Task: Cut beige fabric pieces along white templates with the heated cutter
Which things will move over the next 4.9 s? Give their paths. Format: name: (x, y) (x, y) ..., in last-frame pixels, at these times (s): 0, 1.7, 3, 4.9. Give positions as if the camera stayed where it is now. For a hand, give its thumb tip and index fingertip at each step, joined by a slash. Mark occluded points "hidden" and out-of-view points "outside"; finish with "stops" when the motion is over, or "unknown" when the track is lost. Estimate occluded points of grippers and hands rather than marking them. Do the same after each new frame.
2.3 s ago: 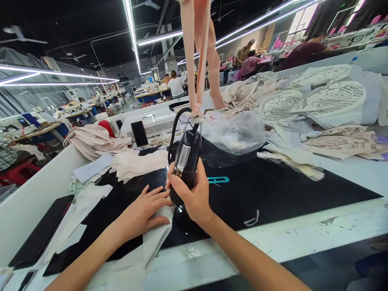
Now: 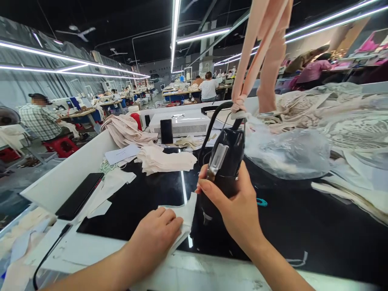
black heated cutter: (223, 168) (238, 168) (215, 160) hidden
pale beige fabric piece: (179, 222) (190, 230) (189, 227) (190, 226)
left hand: (177, 225)/(179, 227) (179, 215)/(187, 213) (183, 213)/(189, 212) (187, 214)/(187, 217)
right hand: (192, 175)/(212, 167) (204, 164)/(220, 156) (190, 157)/(206, 152) unknown

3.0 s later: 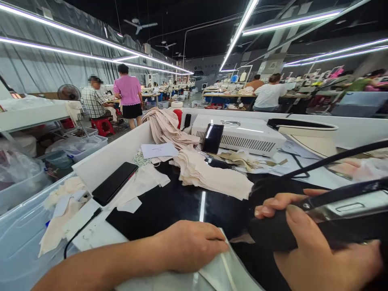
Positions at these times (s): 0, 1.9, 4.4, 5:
black heated cutter: (327, 218) hidden outside outside
pale beige fabric piece: (221, 271) (224, 271) (222, 269) (224, 279)
left hand: (217, 248)/(223, 250) (222, 254)/(220, 255) (221, 259)/(223, 261) (222, 269)/(223, 271)

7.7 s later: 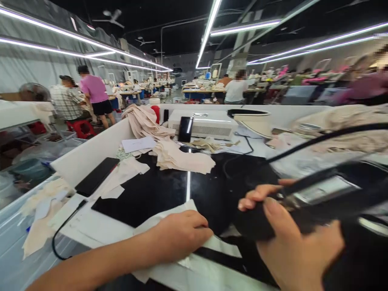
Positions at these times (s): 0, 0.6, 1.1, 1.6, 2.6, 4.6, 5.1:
black heated cutter: (315, 200) (315, 210) (285, 196) (291, 203) (310, 216) hidden hidden
pale beige fabric piece: (185, 230) (182, 226) (183, 230) (183, 231) (173, 222) hidden (206, 195)
left hand: (203, 236)/(204, 240) (196, 236)/(201, 243) (195, 240)/(202, 249) (196, 242)/(204, 249) (194, 242)/(206, 249) unknown
right hand: (256, 190)/(281, 188) (256, 198)/(272, 191) (239, 187)/(261, 185) (240, 192)/(263, 188) (248, 199)/(267, 194) unknown

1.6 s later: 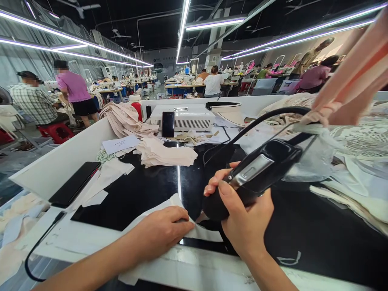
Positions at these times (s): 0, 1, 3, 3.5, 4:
black heated cutter: (255, 178) (268, 186) hidden hidden (260, 147)
pale beige fabric piece: (171, 220) (161, 213) hidden (188, 183) (156, 193)
right hand: (212, 175)/(230, 169) (218, 180)/(233, 173) unknown

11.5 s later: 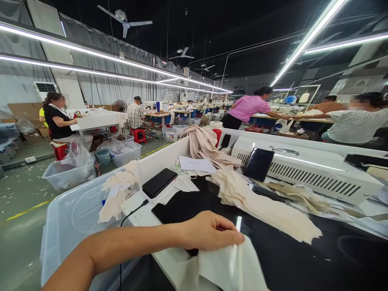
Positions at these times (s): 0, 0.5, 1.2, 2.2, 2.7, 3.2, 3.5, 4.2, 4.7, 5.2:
pale fabric piece with curved edges: (227, 265) (245, 237) (252, 262) (253, 265) (255, 266) (257, 269) (256, 269) (260, 268) (257, 265) (258, 264)
left hand: (255, 248)/(234, 247) (258, 223)/(251, 229) outside/(243, 281) outside outside outside outside outside outside outside

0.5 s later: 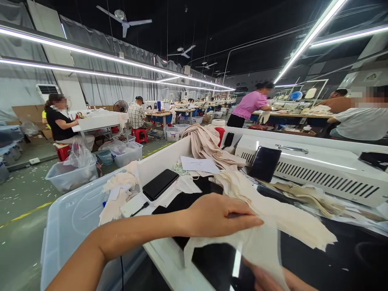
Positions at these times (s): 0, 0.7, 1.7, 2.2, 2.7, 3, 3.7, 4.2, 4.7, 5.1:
pale fabric piece with curved edges: (252, 245) (259, 271) (258, 273) (260, 274) (259, 276) (254, 274) (254, 271) (254, 269) (256, 269) (258, 270)
left hand: (265, 229)/(258, 234) outside/(250, 289) outside outside outside outside outside outside outside outside

